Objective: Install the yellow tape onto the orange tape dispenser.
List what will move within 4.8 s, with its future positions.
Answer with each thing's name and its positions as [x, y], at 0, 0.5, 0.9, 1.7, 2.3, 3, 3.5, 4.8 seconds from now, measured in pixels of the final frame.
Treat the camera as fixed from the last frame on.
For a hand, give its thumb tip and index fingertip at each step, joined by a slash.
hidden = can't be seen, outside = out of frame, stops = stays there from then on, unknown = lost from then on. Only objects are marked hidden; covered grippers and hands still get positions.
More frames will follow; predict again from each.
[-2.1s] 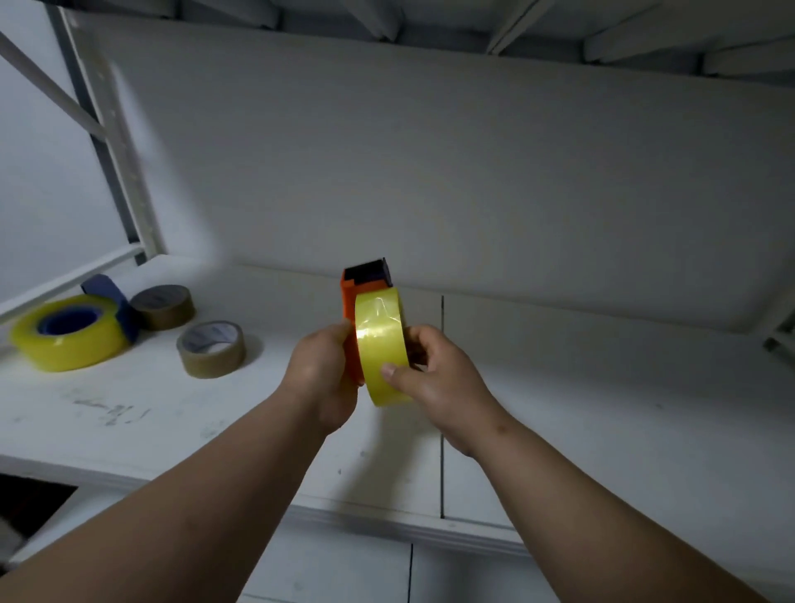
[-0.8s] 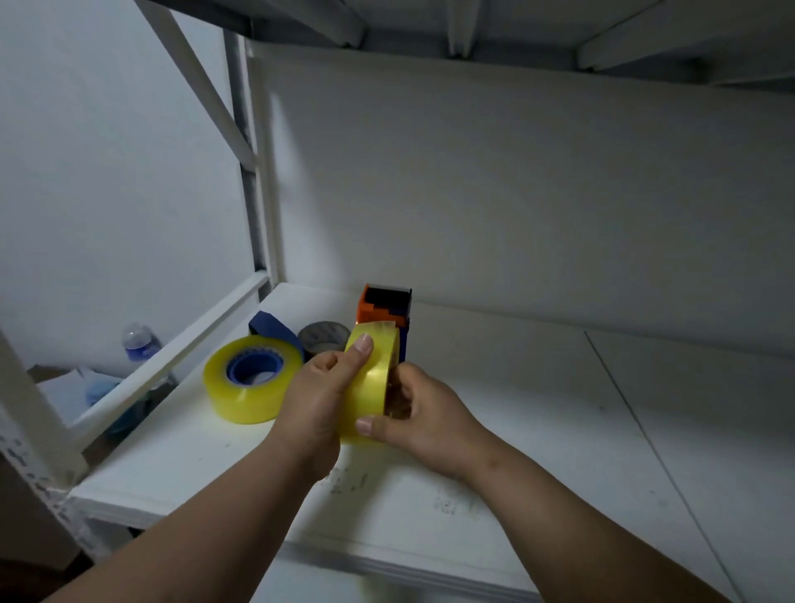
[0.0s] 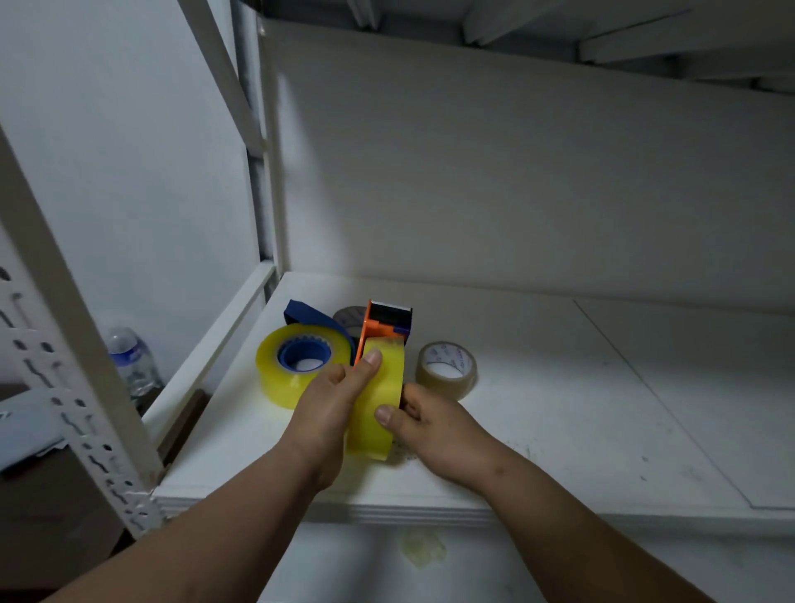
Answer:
orange tape dispenser with yellow tape roll: [378, 385] [387, 381] [370, 380] [365, 388] [366, 392] [357, 383] [363, 383] [363, 373]
left hand: [392, 350]/[384, 380] [398, 357]/[384, 385] [372, 367]/[360, 388] [370, 379]/[377, 385] [378, 385]/[385, 361] [363, 363]/[356, 355] [362, 348]/[358, 349] [370, 344]/[368, 338]
right hand: [376, 404]/[373, 408] [392, 376]/[401, 405] [391, 332]/[395, 355] [381, 333]/[384, 342] [374, 337]/[380, 334] [391, 315]/[388, 326] [378, 318]/[388, 329] [388, 298]/[393, 312]

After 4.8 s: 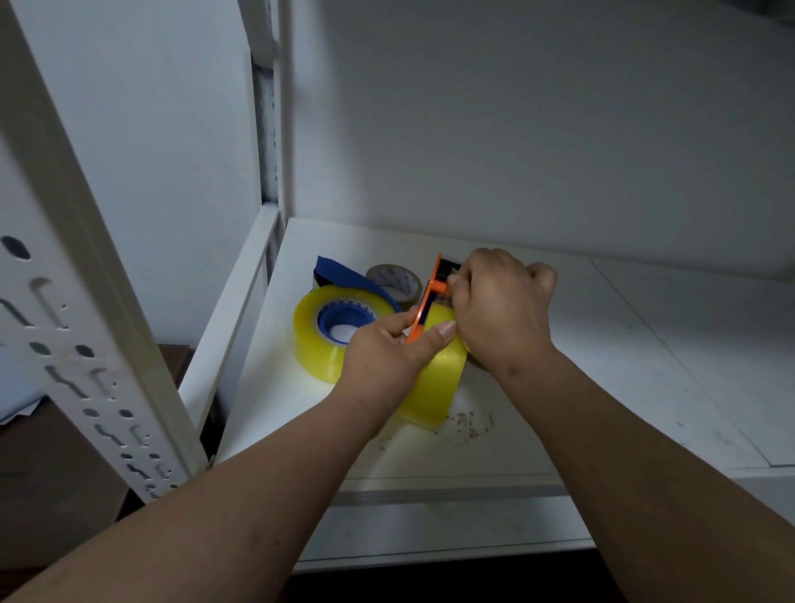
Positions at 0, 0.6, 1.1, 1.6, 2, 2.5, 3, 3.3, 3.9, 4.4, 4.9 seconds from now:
orange tape dispenser with yellow tape roll: [435, 351] [434, 358] [432, 357] [433, 360] [433, 357] [439, 352] [432, 355] [436, 352] [446, 353] [453, 354] [448, 360]
left hand: [453, 322]/[435, 310] [446, 340]/[433, 313] [438, 322]/[423, 312] [434, 323]/[427, 309] [438, 322]/[433, 313] [441, 316]/[437, 311] [451, 322]/[444, 313] [446, 315]/[437, 309] [463, 317]/[449, 309] [468, 318]/[456, 313] [470, 336]/[440, 307]
right hand: [464, 266]/[466, 281] [452, 258]/[454, 267] [451, 288]/[453, 278] [455, 283]/[456, 281] [456, 272]/[462, 270] [467, 289]/[483, 281] [459, 276]/[471, 272] [474, 281]/[479, 265] [508, 300]/[511, 294] [524, 310]/[523, 306] [506, 288]/[516, 290]

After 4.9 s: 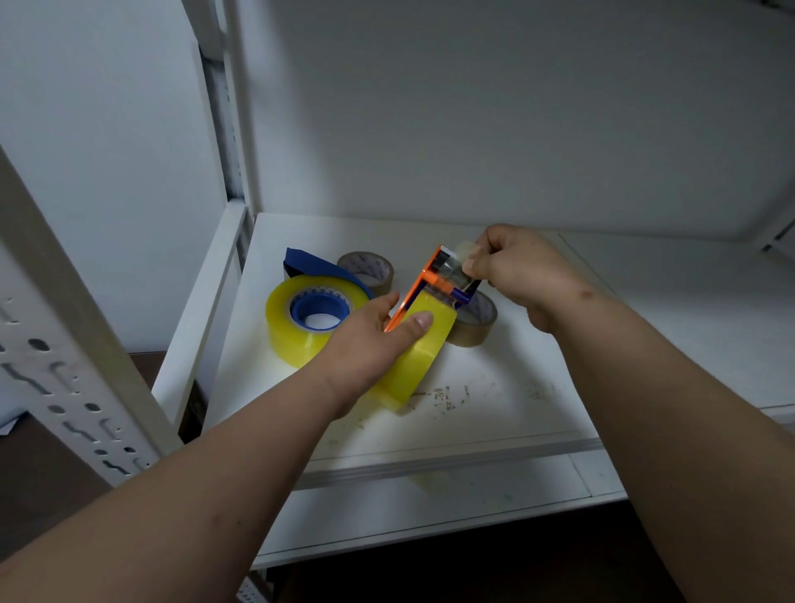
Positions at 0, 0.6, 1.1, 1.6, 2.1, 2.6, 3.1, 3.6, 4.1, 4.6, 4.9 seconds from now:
orange tape dispenser with yellow tape roll: [417, 336] [404, 332] [401, 328] [399, 336] [390, 342] [393, 345] [394, 345] [401, 342] [396, 340] [401, 339] [403, 345]
left hand: [435, 310]/[408, 287] [412, 301]/[381, 332] [412, 324]/[409, 327] [406, 310]/[365, 345] [395, 312]/[388, 350] [388, 320]/[373, 287] [393, 290]/[377, 318] [401, 288]/[368, 320] [398, 300]/[380, 323] [416, 292]/[382, 327] [409, 329]/[394, 321]
right hand: [468, 262]/[476, 262] [447, 239]/[448, 239] [449, 213]/[452, 219] [451, 207]/[448, 213] [459, 213]/[449, 228] [427, 239]/[464, 243] [435, 252]/[469, 254] [439, 246]/[456, 244] [414, 220]/[440, 225] [425, 205]/[450, 216] [424, 202]/[454, 211]

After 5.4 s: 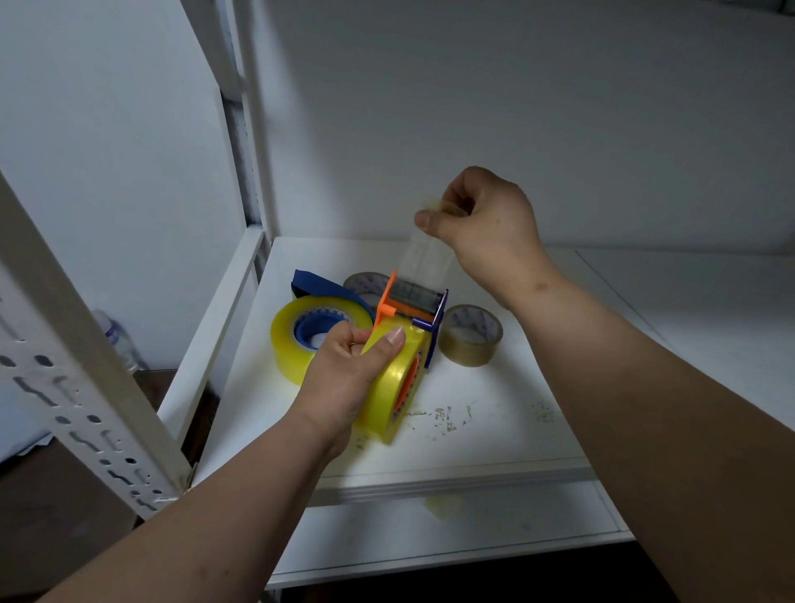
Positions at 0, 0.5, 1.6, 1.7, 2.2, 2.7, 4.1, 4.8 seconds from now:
orange tape dispenser with yellow tape roll: [395, 363] [384, 376] [379, 390] [381, 390] [378, 378] [429, 402] [476, 333] [509, 324]
left hand: [404, 329]/[387, 341] [381, 365]/[376, 358] [374, 378]/[373, 359] [375, 377]/[374, 357] [366, 350]/[369, 351] [407, 346]/[422, 359] [493, 366]/[465, 321] [519, 364]/[503, 327]
right hand: [417, 209]/[449, 212] [406, 269]/[429, 273] [425, 284]/[376, 322] [433, 290]/[380, 326] [427, 296]/[390, 316] [435, 375]/[444, 365] [482, 373]/[469, 345] [522, 358]/[500, 338]

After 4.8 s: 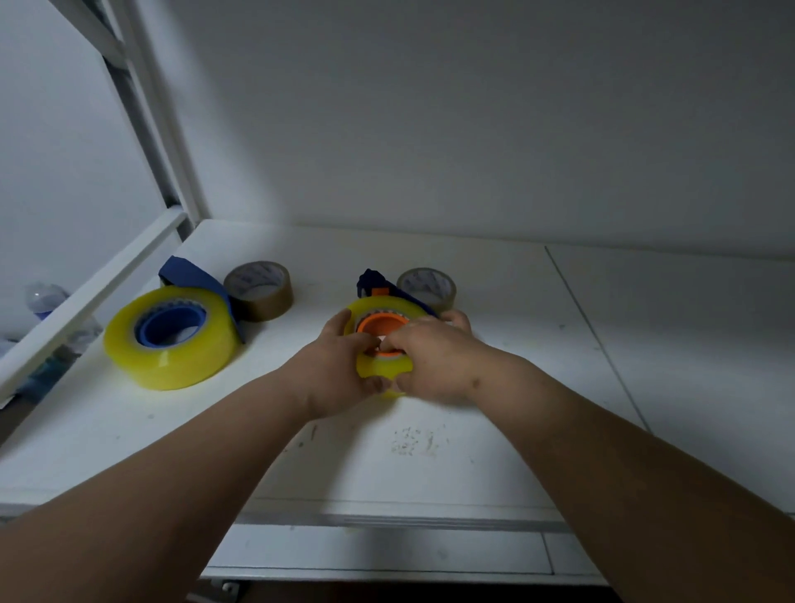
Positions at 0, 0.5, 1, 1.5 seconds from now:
orange tape dispenser with yellow tape roll: [385, 333] [384, 332] [352, 338] [322, 345]
left hand: [387, 382]/[387, 335] [383, 383]/[384, 343] [352, 379]/[349, 339] [284, 386]/[294, 330]
right hand: [387, 375]/[374, 349] [383, 379]/[376, 351] [349, 379]/[342, 363] [309, 386]/[316, 362]

